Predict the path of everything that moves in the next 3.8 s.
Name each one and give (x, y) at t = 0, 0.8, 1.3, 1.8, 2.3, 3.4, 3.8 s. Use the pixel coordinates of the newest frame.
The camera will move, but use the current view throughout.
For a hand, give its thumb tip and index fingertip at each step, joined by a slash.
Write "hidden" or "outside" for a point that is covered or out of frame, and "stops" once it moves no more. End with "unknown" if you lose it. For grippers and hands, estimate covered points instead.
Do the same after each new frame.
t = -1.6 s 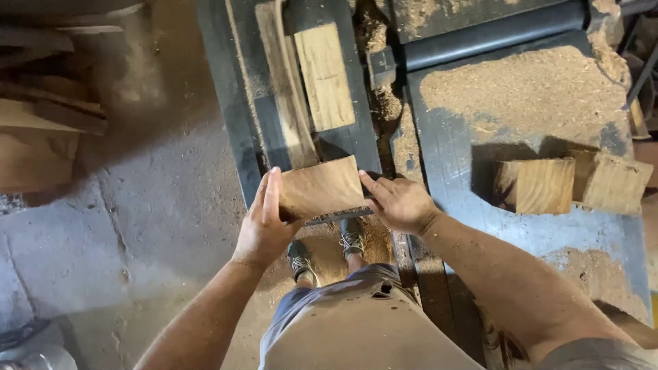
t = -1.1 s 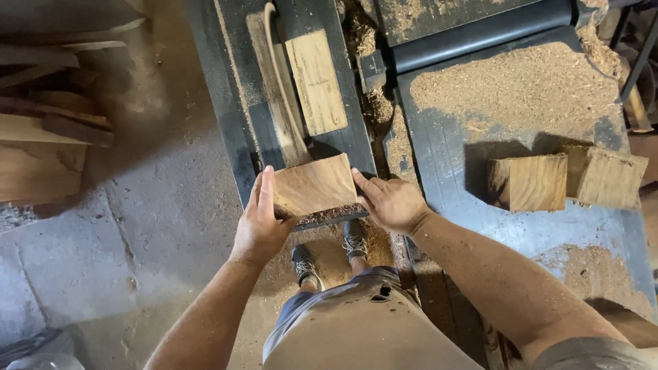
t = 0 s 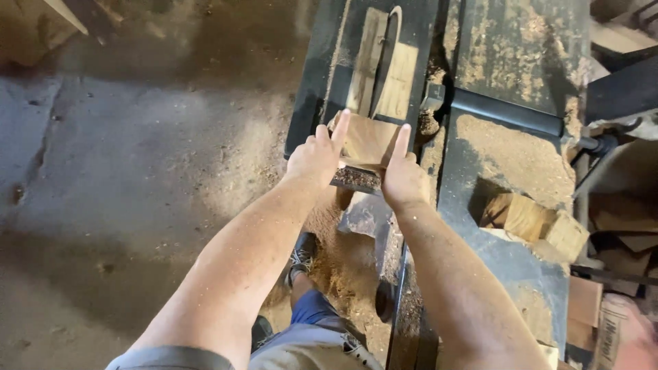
thick wooden block: (365, 141) (365, 129) (370, 121) (374, 114) (373, 108) (367, 83) (367, 68)
left hand: (335, 153)/(347, 113) (336, 137)/(350, 100) (340, 126)/(353, 91) (341, 124)/(355, 84) (339, 115)/(356, 77) (343, 93)/(359, 56) (354, 79)/(363, 46)
right hand: (392, 172)/(410, 127) (381, 159)/(412, 114) (383, 153)/(412, 106) (385, 146)/(413, 99) (384, 139)/(413, 91) (382, 118)/(412, 67) (395, 97)/(409, 39)

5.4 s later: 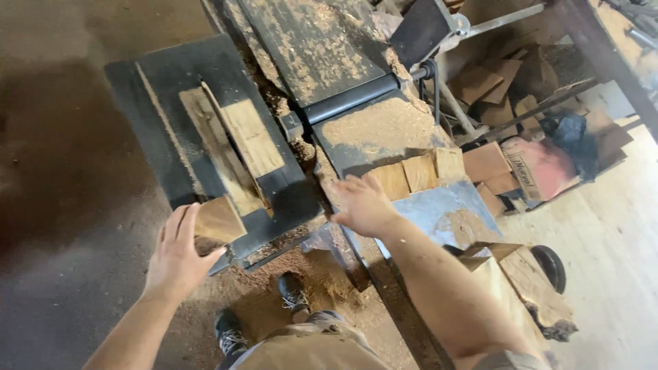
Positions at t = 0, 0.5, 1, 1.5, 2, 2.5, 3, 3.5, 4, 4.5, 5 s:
thick wooden block: (218, 223) (220, 222) (246, 245) (280, 224) (285, 209) (289, 208) (283, 216) (278, 219) (274, 215) (272, 209) (270, 207)
left hand: (224, 253)/(198, 205) (227, 252)/(198, 206) (257, 269)/(218, 235) (275, 251)/(255, 233) (277, 236)/(262, 219) (280, 236)/(265, 219) (275, 242)/(266, 227) (267, 246)/(264, 237) (266, 238)/(258, 236) (267, 233)/(257, 232) (266, 231)/(253, 229)
right hand: (329, 221)/(329, 187) (378, 200)/(370, 181) (298, 269)/(291, 229) (299, 240)/(297, 206) (304, 225)/(301, 193) (309, 223)/(303, 188) (316, 226)/(294, 192) (304, 233)/(287, 194) (294, 233)/(285, 189) (294, 225)/(281, 185) (288, 222)/(276, 180)

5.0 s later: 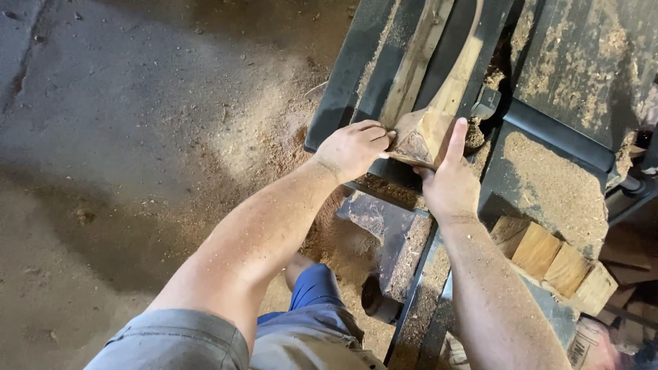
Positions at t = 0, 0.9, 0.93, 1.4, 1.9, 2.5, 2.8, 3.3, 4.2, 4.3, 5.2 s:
thick wooden block: (424, 139) (426, 131) (426, 130) (429, 125) (430, 122) (431, 119) (431, 117) (431, 113) (434, 107) (434, 106) (446, 88)
left hand: (392, 156)/(383, 142) (394, 150)/(386, 136) (394, 150)/(386, 136) (398, 143)/(388, 131) (397, 141)/(389, 128) (398, 137)/(392, 125) (399, 134)/(391, 123) (399, 133)/(391, 122) (403, 126)/(394, 115) (405, 124)/(395, 114) (408, 108)/(396, 101)
right hand: (421, 169)/(465, 120) (421, 162)/(467, 113) (421, 161)/(467, 112) (425, 157)/(470, 108) (423, 153)/(470, 104) (424, 151)/(471, 101) (424, 149)/(472, 99) (423, 143)/(473, 94) (424, 139)/(475, 88) (425, 136)/(475, 86) (435, 120)/(481, 67)

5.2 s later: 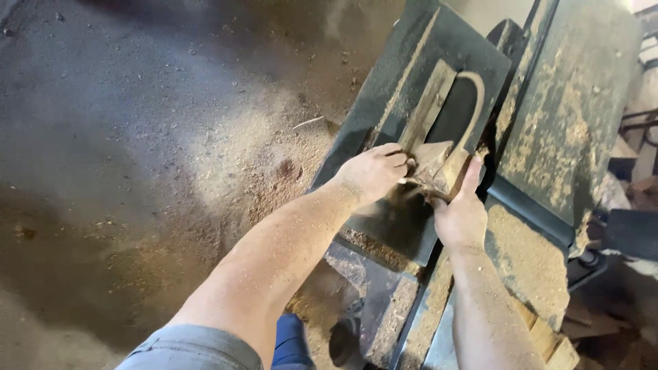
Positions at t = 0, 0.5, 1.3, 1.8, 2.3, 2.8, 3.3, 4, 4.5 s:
thick wooden block: (447, 171) (466, 160) (369, 276) outside (498, 363) (561, 358) (584, 363) outside outside
thin wooden offcut: (427, 160) (431, 148) (438, 119) (420, 135) (331, 193) (355, 257) (351, 273) (344, 285) (389, 325)
left hand: (410, 184)/(399, 174) (411, 166)/(419, 143) (423, 134)/(420, 116) (405, 118)/(395, 127) (311, 190)/(304, 182) (340, 256)/(331, 244) (341, 273)/(328, 258) (334, 286)/(324, 274) (387, 325)/(364, 300)
right hand: (434, 197)/(481, 158) (455, 171)/(502, 126) (383, 316)/(430, 281) outside outside/(570, 359) outside outside outside outside

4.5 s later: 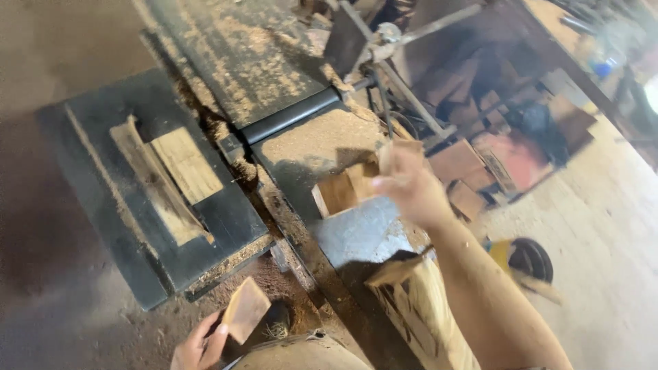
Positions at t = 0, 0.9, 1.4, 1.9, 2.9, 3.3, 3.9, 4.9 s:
thin wooden offcut: (246, 309) outside outside hidden hidden hidden hidden hidden
long wooden block: (424, 313) (424, 313) (424, 313) (424, 313) (437, 335) (436, 342) (352, 368) outside
right hand: (376, 184)/(377, 157) outside outside outside outside outside outside outside

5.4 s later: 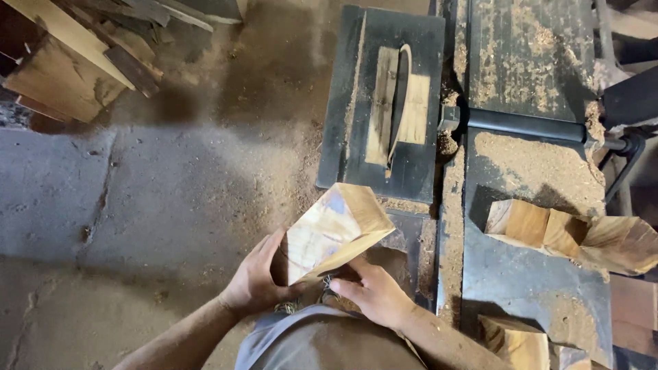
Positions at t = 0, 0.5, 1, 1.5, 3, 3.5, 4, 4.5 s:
long wooden block: (331, 234) (342, 230) (345, 190) (362, 180) (372, 180) (374, 177) (377, 174) (378, 173)
left hand: (313, 287)/(295, 231) (311, 263)/(317, 207) (338, 172)/(346, 163) (329, 197)/(349, 149) (337, 198)/(347, 153) (340, 194)/(359, 148) (344, 193)/(361, 145) (345, 191)/(361, 143)
right hand: (334, 283)/(334, 259) (388, 235)/(400, 218) (412, 196)/(411, 202) (410, 203)/(420, 194) (443, 199)/(446, 190) (437, 195)/(439, 193) (441, 191)/(444, 189) (442, 190)/(445, 189)

